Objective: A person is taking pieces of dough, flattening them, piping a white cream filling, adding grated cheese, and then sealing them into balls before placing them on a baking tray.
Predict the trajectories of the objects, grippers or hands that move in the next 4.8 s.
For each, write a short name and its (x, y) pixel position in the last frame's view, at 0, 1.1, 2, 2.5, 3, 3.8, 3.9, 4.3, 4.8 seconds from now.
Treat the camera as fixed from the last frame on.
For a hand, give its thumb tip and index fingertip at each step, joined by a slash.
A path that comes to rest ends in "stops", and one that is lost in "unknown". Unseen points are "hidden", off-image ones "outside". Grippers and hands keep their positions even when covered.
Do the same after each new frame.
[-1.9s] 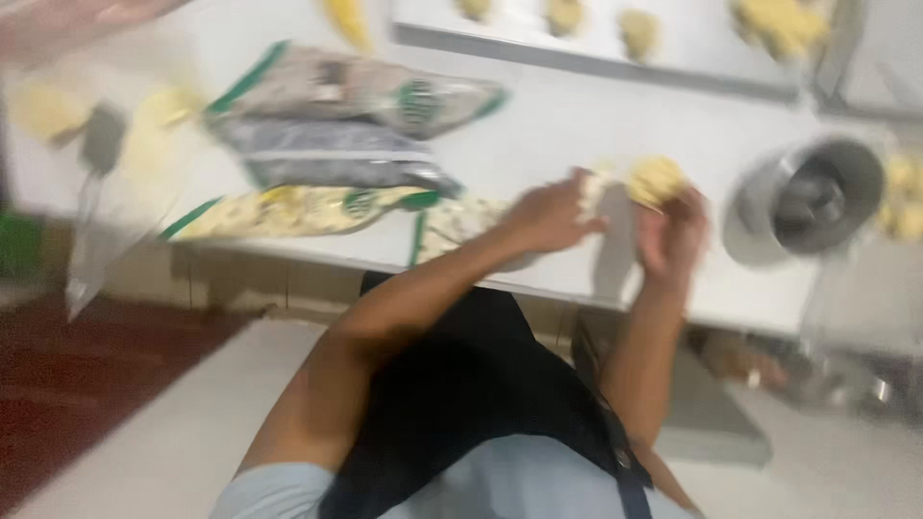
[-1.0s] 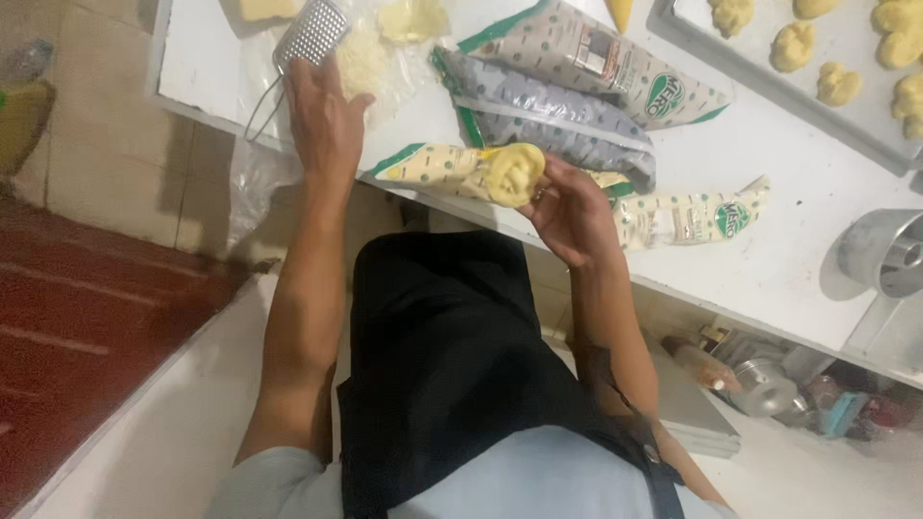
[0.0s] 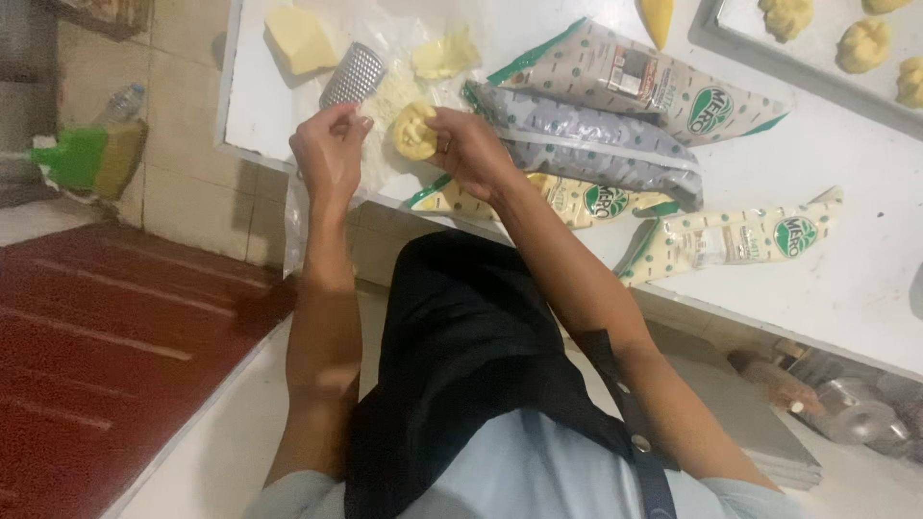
yellow dough piece: (415, 131) (388, 139) (390, 144) (379, 134) (390, 137) (404, 176) (412, 175) (490, 211) (722, 287)
pinch of grated cheese: (362, 112) (383, 130) hidden hidden hidden hidden hidden hidden hidden
left hand: (369, 127)/(356, 111) (390, 143)/(376, 121) (382, 162)/(370, 132) (363, 142)/(359, 137) (389, 144)/(378, 130) (403, 167)/(401, 164) (411, 172)/(403, 160) (495, 208)/(489, 195) (723, 292)/(730, 277)
right hand: (423, 120)/(408, 112) (387, 137)/(379, 113) (395, 145)/(380, 126) (392, 157)/(375, 115) (408, 140)/(393, 86) (417, 169)/(420, 123) (422, 172)/(431, 130) (488, 203)/(507, 169) (759, 284)/(761, 226)

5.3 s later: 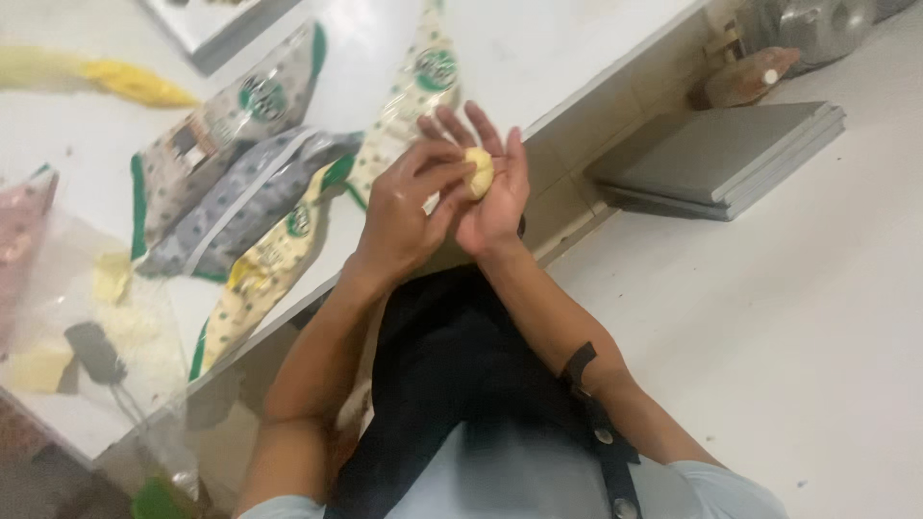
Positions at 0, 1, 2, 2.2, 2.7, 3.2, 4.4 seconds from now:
yellow dough piece: (477, 172) (649, 127) outside outside outside outside outside
left hand: (474, 189)/(470, 173) (660, 117)/(657, 127) outside outside outside outside outside
right hand: (517, 142)/(465, 109) (667, 67)/(586, 72) outside outside outside outside outside

